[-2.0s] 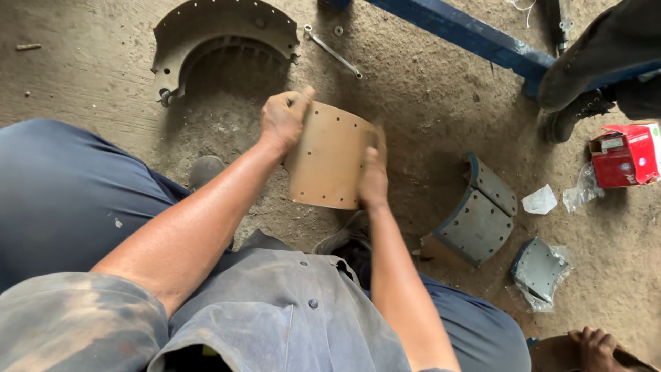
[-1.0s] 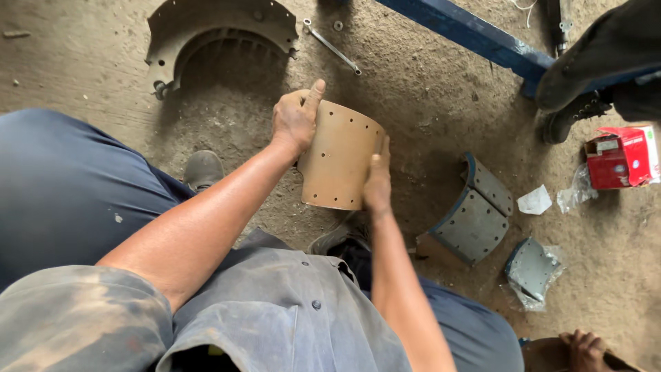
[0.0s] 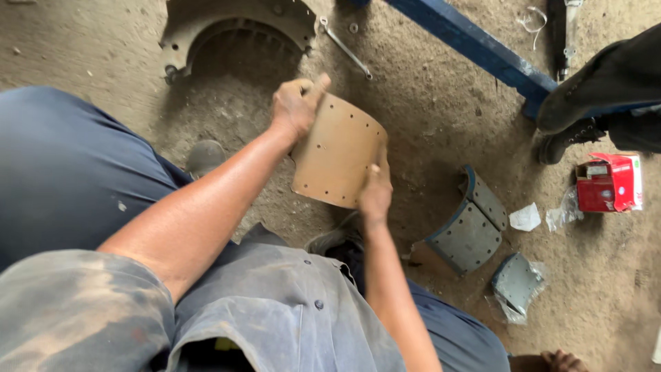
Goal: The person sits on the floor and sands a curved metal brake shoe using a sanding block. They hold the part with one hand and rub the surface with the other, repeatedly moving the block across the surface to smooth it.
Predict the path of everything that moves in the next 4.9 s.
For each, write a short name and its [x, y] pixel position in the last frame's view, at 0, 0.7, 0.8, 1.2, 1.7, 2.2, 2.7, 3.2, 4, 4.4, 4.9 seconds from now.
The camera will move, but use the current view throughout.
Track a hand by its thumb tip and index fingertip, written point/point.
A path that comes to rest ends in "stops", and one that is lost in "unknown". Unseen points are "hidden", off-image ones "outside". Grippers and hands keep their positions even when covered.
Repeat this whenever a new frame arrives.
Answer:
folded brown sandpaper block: [380, 162] [341, 152] [364, 138] [334, 145] [347, 145] [354, 136] [353, 135] [353, 140] [373, 170] [375, 181] [381, 174]
left hand: [327, 75]/[314, 99] [319, 72]/[312, 94] [318, 73]/[312, 95] [317, 73]/[311, 94] [314, 75]/[307, 97] [320, 78]/[314, 98] [320, 78]/[314, 97] [324, 82]/[318, 103] [320, 83]/[311, 100] [325, 84]/[316, 100] [327, 83]/[318, 100]
right hand: [375, 161]/[380, 141] [340, 164]/[350, 149] [360, 149]/[371, 136] [327, 159]/[344, 130] [332, 160]/[354, 130] [349, 154]/[367, 128] [350, 152]/[371, 128] [350, 154]/[367, 130] [373, 173]/[367, 166] [380, 168]/[362, 162] [381, 157]/[381, 141]

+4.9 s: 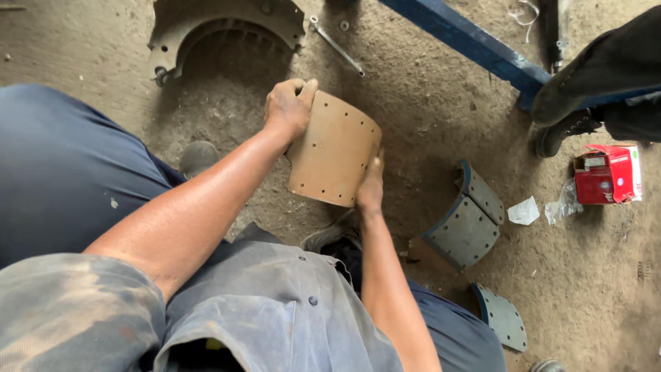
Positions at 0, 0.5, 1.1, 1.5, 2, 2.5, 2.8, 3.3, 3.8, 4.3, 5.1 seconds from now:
folded brown sandpaper block: [376, 167] [377, 161] [347, 131] [367, 150] [354, 146] [349, 152] [372, 169] [372, 165] [378, 157] [373, 156] [334, 125]
right hand: [374, 150]/[374, 135] [375, 148]/[377, 132] [334, 154]/[359, 129] [358, 146]/[375, 126] [343, 155]/[359, 135] [331, 156]/[354, 132] [374, 149]/[379, 134] [370, 141]/[382, 125] [376, 137]/[377, 121] [372, 136]/[378, 118] [322, 148]/[334, 118]

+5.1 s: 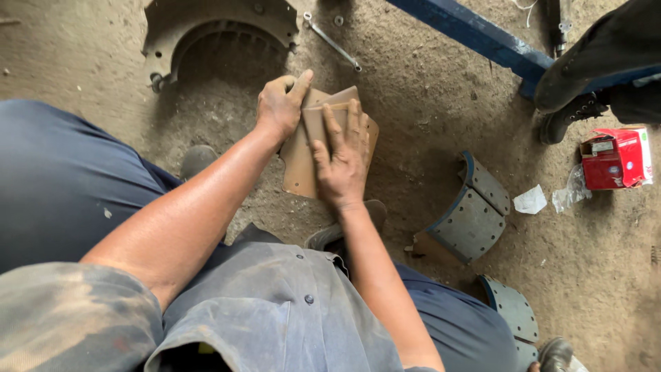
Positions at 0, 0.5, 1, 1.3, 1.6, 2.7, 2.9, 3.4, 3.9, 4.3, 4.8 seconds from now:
folded brown sandpaper block: [332, 124] [336, 125] [340, 123] [362, 140] [365, 137] [373, 153] [331, 125] [330, 127] [335, 130] [362, 135] [363, 137]
right hand: [319, 148]/[331, 118] [319, 150]/[336, 120] [325, 149]/[340, 122] [348, 145]/[363, 126] [354, 134]/[371, 117] [377, 136]/[380, 119] [315, 153]/[326, 126] [316, 151]/[336, 122] [318, 156]/[335, 128] [348, 145]/[365, 122] [351, 140]/[365, 118]

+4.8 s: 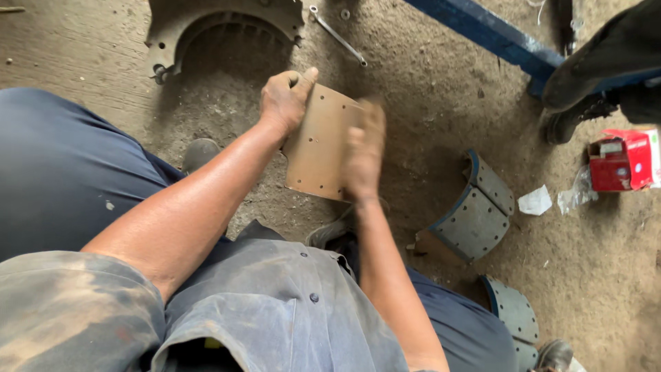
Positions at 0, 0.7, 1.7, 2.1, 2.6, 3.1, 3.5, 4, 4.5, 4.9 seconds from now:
folded brown sandpaper block: [364, 129] [354, 107] [374, 155] [330, 126] [329, 114] [345, 128] [335, 152] [321, 149] [319, 149] [347, 144]
left hand: [314, 70]/[301, 98] [304, 71]/[302, 93] [302, 71]/[292, 99] [302, 64]/[294, 92] [285, 58]/[295, 89] [303, 73]/[297, 97] [313, 89]/[301, 106] [311, 81]/[301, 98] stops
right hand: [350, 132]/[366, 110] [346, 113]/[354, 92] [369, 152]/[357, 145] [319, 155]/[329, 132] [311, 144]/[329, 114] [337, 148]/[345, 121] [324, 153]/[346, 129] [303, 162]/[329, 127] [308, 164]/[325, 133] [326, 154]/[351, 129]

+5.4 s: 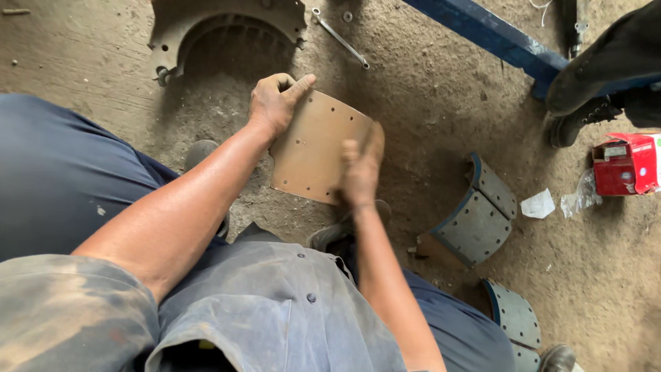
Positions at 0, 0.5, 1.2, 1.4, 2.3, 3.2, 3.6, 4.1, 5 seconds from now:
folded brown sandpaper block: [370, 148] [369, 135] [368, 134] [372, 174] [373, 173] [342, 153] [333, 141] [328, 143] [324, 149]
left hand: [313, 82]/[299, 101] [319, 83]/[305, 103] [317, 80]/[302, 101] [317, 79]/[304, 99] [313, 80]/[301, 104] [323, 91]/[310, 106] [313, 94]/[296, 108] [300, 90]/[293, 108] [284, 93]/[278, 113]
right hand: [349, 148]/[369, 132] [356, 141]/[375, 117] [353, 142]/[362, 121] [372, 147]/[364, 140] [382, 145]/[375, 137] [323, 152]/[356, 124] [316, 146]/[343, 112] [311, 148]/[336, 113] [299, 153]/[324, 113]

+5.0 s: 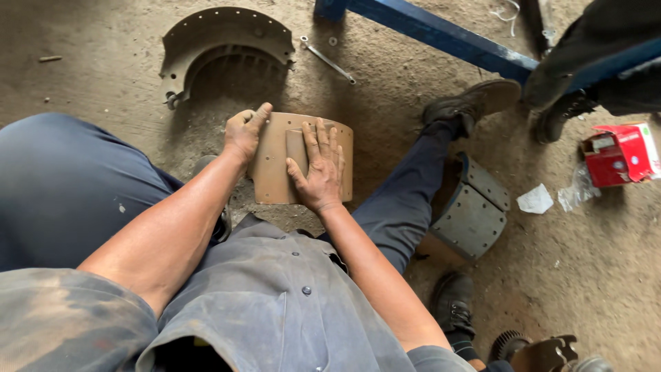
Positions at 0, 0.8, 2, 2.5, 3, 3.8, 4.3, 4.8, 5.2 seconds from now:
rusty tan curved brake shoe: [303, 159] [301, 163] [305, 156] [305, 152] [308, 154] [313, 147] [308, 139] [311, 150] [310, 142]
folded brown sandpaper block: [308, 155] [308, 150] [341, 138] [336, 143] [306, 114] [294, 115] [282, 127] [284, 118] [276, 161]
left hand: [269, 107]/[266, 126] [274, 115]/[269, 127] [245, 97]/[279, 121] [247, 93]/[285, 110] [243, 96]/[285, 105] [264, 115]/[285, 119] stops
right hand: [285, 160]/[306, 122] [299, 168]/[314, 138] [338, 121]/[342, 105] [332, 133]/[340, 113] [288, 123]/[294, 92] [269, 123]/[270, 94] [275, 142]/[265, 121] [277, 134]/[264, 118] [267, 178]/[256, 161]

